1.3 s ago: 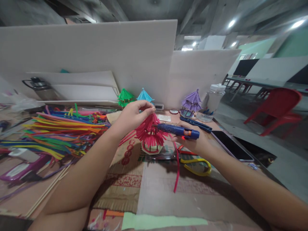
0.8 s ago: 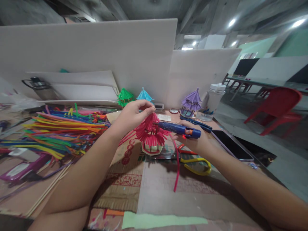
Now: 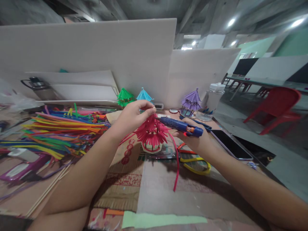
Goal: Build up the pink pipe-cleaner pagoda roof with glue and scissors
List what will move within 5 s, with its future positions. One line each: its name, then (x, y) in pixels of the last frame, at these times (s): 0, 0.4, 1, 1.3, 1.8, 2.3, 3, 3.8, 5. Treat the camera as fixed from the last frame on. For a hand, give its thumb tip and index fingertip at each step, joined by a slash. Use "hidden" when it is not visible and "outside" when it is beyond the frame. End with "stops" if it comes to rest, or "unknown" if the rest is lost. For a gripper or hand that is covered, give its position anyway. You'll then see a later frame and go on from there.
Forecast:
pink pipe-cleaner pagoda: (152, 133) (152, 134) (152, 134) (148, 129) (148, 126) (147, 127) (149, 126) (148, 121) (150, 122)
blue hot glue gun: (182, 126) (183, 126) (184, 126) (191, 111) (173, 109) (171, 110) (169, 111) stops
long pink pipe cleaner: (178, 161) (178, 161) (178, 161) (178, 161) (178, 161) (178, 161) (195, 155) (169, 165) (169, 167)
left hand: (155, 109)/(154, 112) (156, 110)/(155, 112) (156, 109)/(155, 112) (148, 105)/(147, 109) (148, 105)/(148, 107) (150, 105)/(149, 109) (147, 102)/(147, 105) (147, 95)/(147, 99) (150, 98)/(149, 101)
right hand: (171, 131)/(178, 131) (172, 130)/(182, 131) (172, 130)/(182, 130) (185, 114)/(182, 122) (170, 113)/(172, 111) unknown

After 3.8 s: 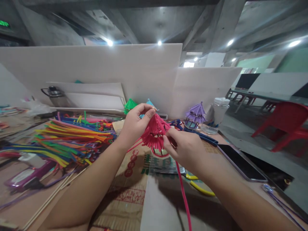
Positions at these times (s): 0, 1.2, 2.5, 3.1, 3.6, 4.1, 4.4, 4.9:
pink pipe-cleaner pagoda: (156, 134) (158, 135) (155, 135) (156, 142) stops
long pink pipe cleaner: (181, 183) (181, 186) (166, 182) (160, 185) (161, 185) (160, 183) (163, 179) (164, 179)
left hand: (156, 110)/(155, 112) (158, 112)/(157, 115) (156, 111)/(155, 113) (160, 120)/(159, 123) (161, 125)/(160, 124) (160, 129)/(161, 125) (159, 127)/(161, 123) (162, 134)/(163, 122)
right hand: (166, 137)/(169, 144) (165, 135)/(167, 142) (160, 138)/(163, 142) (164, 138)/(169, 143) (162, 139)/(167, 140) (163, 136)/(165, 139) (164, 139)/(162, 142) (162, 138)/(161, 140)

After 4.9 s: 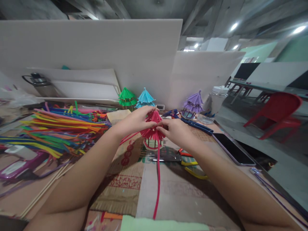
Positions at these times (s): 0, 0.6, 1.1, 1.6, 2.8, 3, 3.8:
long pink pipe cleaner: (159, 167) (159, 167) (172, 160) (172, 162) (140, 165) stops
left hand: (158, 123)/(159, 111) (158, 113)/(158, 115) (155, 110)/(153, 113) (155, 111)/(154, 114) stops
right hand: (158, 127)/(157, 129) (159, 127)/(157, 129) (152, 131)/(158, 133) (153, 131)/(156, 131) (169, 128)/(162, 126) (158, 127)/(153, 127) (157, 130)/(151, 126)

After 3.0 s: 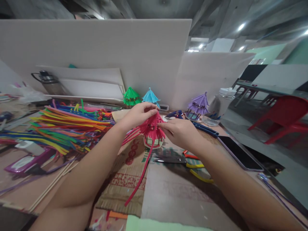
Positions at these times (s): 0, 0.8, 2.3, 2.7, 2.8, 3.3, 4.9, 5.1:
long pink pipe cleaner: (146, 165) (146, 165) (147, 164) (148, 162) (148, 162) (145, 160) (148, 174) (148, 174)
left hand: (159, 111)/(159, 112) (159, 111)/(159, 112) (159, 112)/(159, 112) (160, 109)/(158, 111) (159, 107)/(156, 111) (154, 105)/(152, 110) (165, 112)/(163, 117) (166, 112)/(164, 118)
right hand: (164, 128)/(159, 127) (163, 131)/(156, 126) (191, 154)/(180, 143) (196, 162)/(183, 151) (198, 168)/(183, 152) (193, 159)/(180, 150) unknown

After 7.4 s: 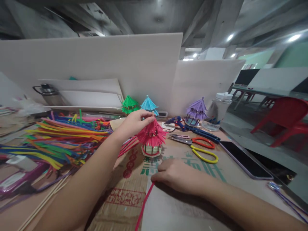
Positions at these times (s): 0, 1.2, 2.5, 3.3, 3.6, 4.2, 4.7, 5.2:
pink pipe-cleaner pagoda: (152, 137) (155, 137) (157, 141) (154, 138) (151, 135) (152, 140) stops
blue hot glue gun: (176, 121) (176, 121) (176, 121) (176, 121) (175, 121) (183, 110) (183, 118) (182, 123)
long pink pipe cleaner: (145, 200) (164, 188) (181, 160) (195, 181) stops
left hand: (155, 118)/(155, 117) (158, 119)/(157, 110) (169, 123)/(167, 126) (159, 115)/(156, 119) (154, 112)/(151, 115) (154, 116)/(153, 119) (153, 117)/(153, 119) (155, 118)/(154, 120)
right hand: (156, 181)/(153, 183) (156, 167)/(157, 169) (168, 146)/(170, 149) (185, 129)/(185, 126) (175, 125)/(177, 123) (175, 114)/(176, 114) (175, 127)/(177, 126) (175, 127)/(175, 128)

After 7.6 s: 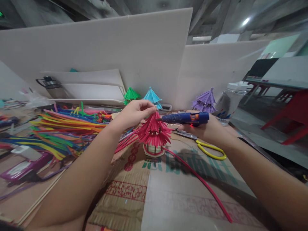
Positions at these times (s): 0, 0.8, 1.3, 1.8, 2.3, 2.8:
right hand: (176, 128)/(180, 125) (174, 132)/(173, 123) (176, 134)/(174, 124) (175, 131)/(177, 123) stops

